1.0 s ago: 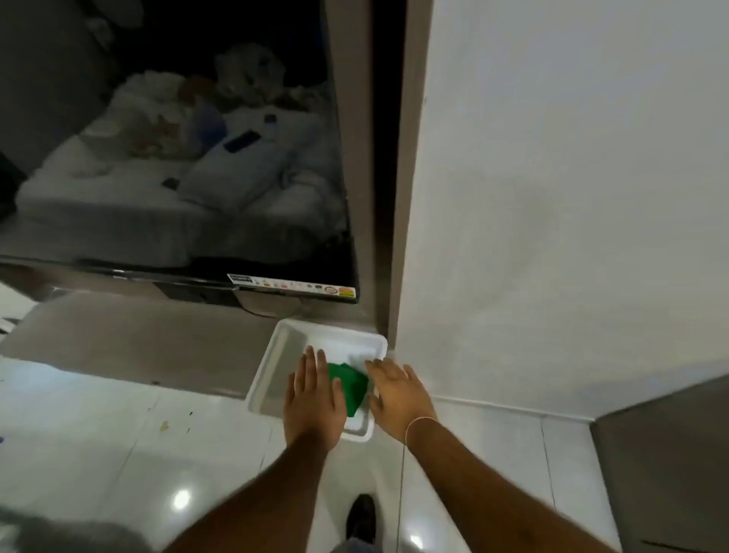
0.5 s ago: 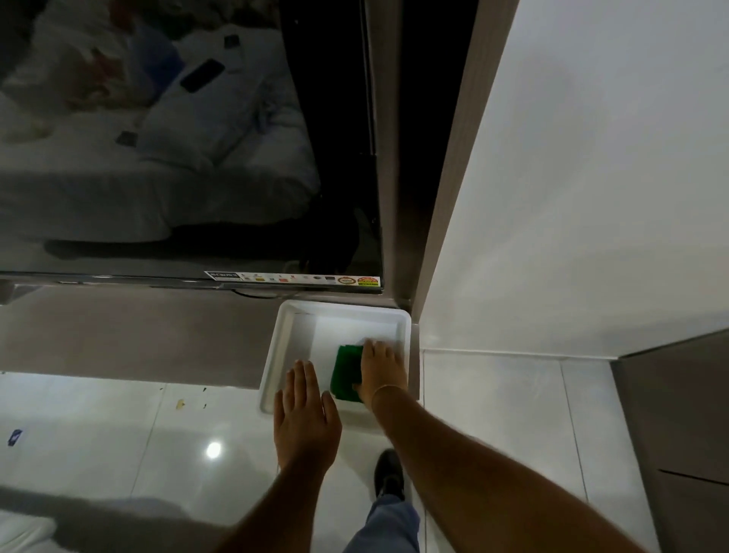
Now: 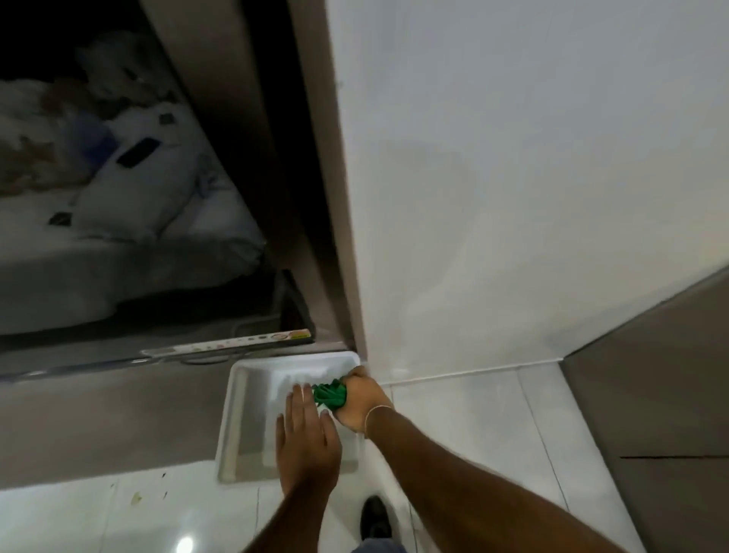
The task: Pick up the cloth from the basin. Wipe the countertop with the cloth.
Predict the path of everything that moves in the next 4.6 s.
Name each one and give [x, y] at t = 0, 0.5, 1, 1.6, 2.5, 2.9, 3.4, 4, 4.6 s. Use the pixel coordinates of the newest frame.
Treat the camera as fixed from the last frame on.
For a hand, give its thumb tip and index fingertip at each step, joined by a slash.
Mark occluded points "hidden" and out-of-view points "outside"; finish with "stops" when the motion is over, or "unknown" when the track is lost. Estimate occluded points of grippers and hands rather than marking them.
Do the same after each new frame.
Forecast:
green cloth: [331, 395] [642, 409] outside outside outside outside outside outside outside
left hand: [321, 414]/[306, 387] [598, 406]/[599, 365] outside outside outside outside outside outside outside
right hand: [331, 410]/[338, 387] [614, 410]/[628, 415] outside outside outside outside outside outside outside

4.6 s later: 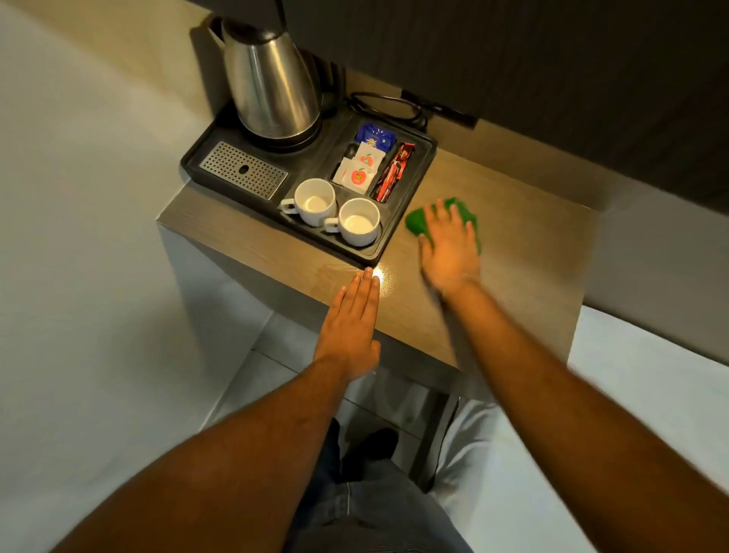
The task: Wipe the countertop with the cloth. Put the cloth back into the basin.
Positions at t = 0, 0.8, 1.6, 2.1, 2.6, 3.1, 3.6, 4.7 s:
green cloth: [442, 221] [572, 250] [530, 204] [512, 310] [464, 283] [425, 329] [260, 293] outside
left hand: [374, 340]/[372, 278] [382, 337]/[385, 274] [356, 341]/[362, 282] [361, 339]/[362, 281] [357, 338]/[362, 280] [354, 326]/[373, 274] [224, 363]/[192, 307] outside
right hand: [425, 238]/[432, 209] [554, 257]/[578, 240] [507, 210]/[527, 188] [495, 324]/[504, 293] [417, 312]/[456, 264] [429, 361]/[423, 307] [271, 322]/[252, 280] outside

